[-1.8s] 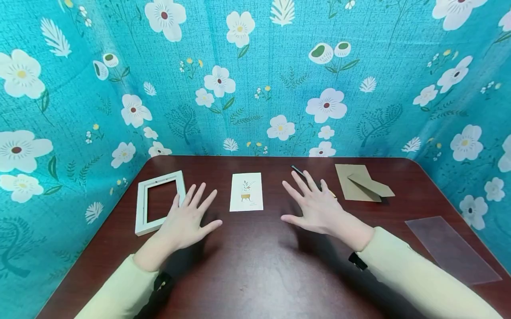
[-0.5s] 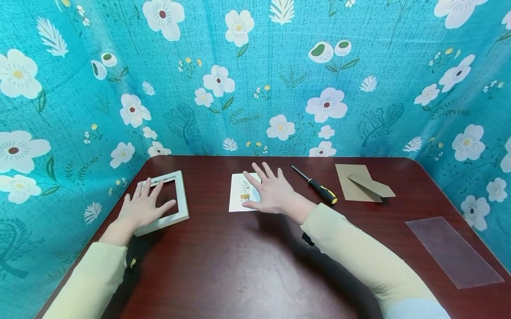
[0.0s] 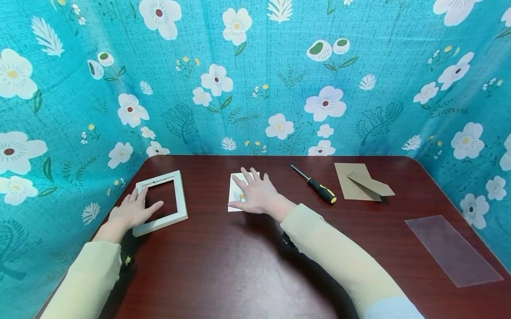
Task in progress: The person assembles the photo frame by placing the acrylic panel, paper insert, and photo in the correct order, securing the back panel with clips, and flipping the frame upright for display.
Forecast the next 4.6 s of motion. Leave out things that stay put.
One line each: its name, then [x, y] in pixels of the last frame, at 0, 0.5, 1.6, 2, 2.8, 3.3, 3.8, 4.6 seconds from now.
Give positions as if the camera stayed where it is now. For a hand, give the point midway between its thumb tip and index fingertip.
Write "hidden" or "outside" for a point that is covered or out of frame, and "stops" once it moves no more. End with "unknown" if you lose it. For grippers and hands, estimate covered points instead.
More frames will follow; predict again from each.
white photo frame: [160, 201] [160, 201] [162, 201] [165, 202] [171, 202] [174, 202] [175, 202] [186, 191]
left hand: [156, 196] [152, 201] [146, 213] [146, 212] [152, 213] [156, 213] [157, 213] [168, 197]

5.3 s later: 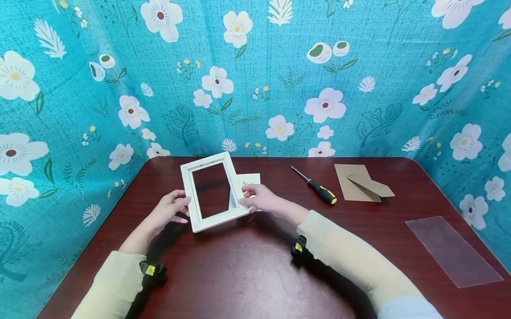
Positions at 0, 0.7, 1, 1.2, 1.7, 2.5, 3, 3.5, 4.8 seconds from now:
white photo frame: [213, 191] [246, 196] [259, 198] [268, 200] [282, 205] [291, 217] [295, 221] stops
left hand: [194, 196] [225, 198] [237, 200] [245, 201] [257, 198] [269, 210] stops
right hand: [244, 197] [275, 199] [287, 197] [293, 199] [305, 205] [311, 211] [315, 217] [314, 218] [328, 215]

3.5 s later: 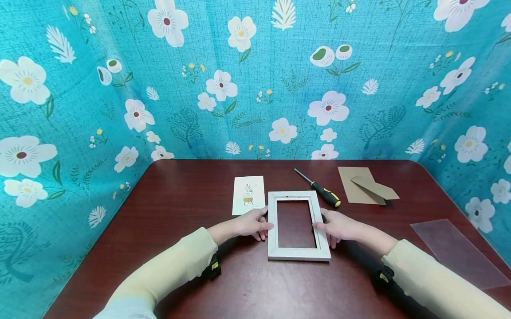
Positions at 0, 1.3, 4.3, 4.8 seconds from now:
right hand: [317, 220] [332, 217] unknown

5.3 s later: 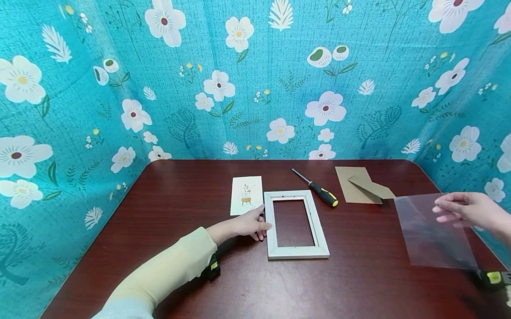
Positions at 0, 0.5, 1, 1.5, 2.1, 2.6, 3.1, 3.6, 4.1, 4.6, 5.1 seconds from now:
clear acrylic panel: hidden [398, 199] [354, 197] [327, 201] [310, 213] [301, 219] [296, 221] stops

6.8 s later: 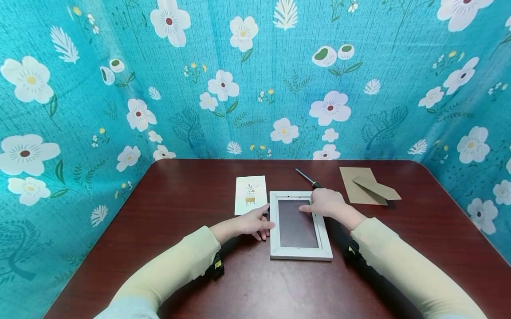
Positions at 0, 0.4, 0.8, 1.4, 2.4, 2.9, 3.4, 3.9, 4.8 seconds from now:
left hand: [277, 214] [277, 214] [277, 215] [276, 216] [275, 217] [256, 183] [239, 177] [242, 179] [245, 181]
right hand: [313, 212] [315, 209] [323, 194] [315, 198] stops

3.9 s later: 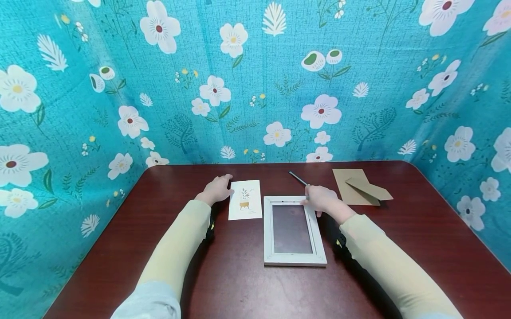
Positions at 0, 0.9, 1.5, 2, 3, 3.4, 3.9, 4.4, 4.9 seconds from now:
picture card with potted plant illustration: [245, 199] [245, 200] [243, 199] [244, 198] [244, 198] [242, 196] [238, 195] stops
left hand: [236, 183] [239, 185] [239, 185] [238, 185] [235, 182] [231, 185] [230, 185] [228, 184] [225, 184]

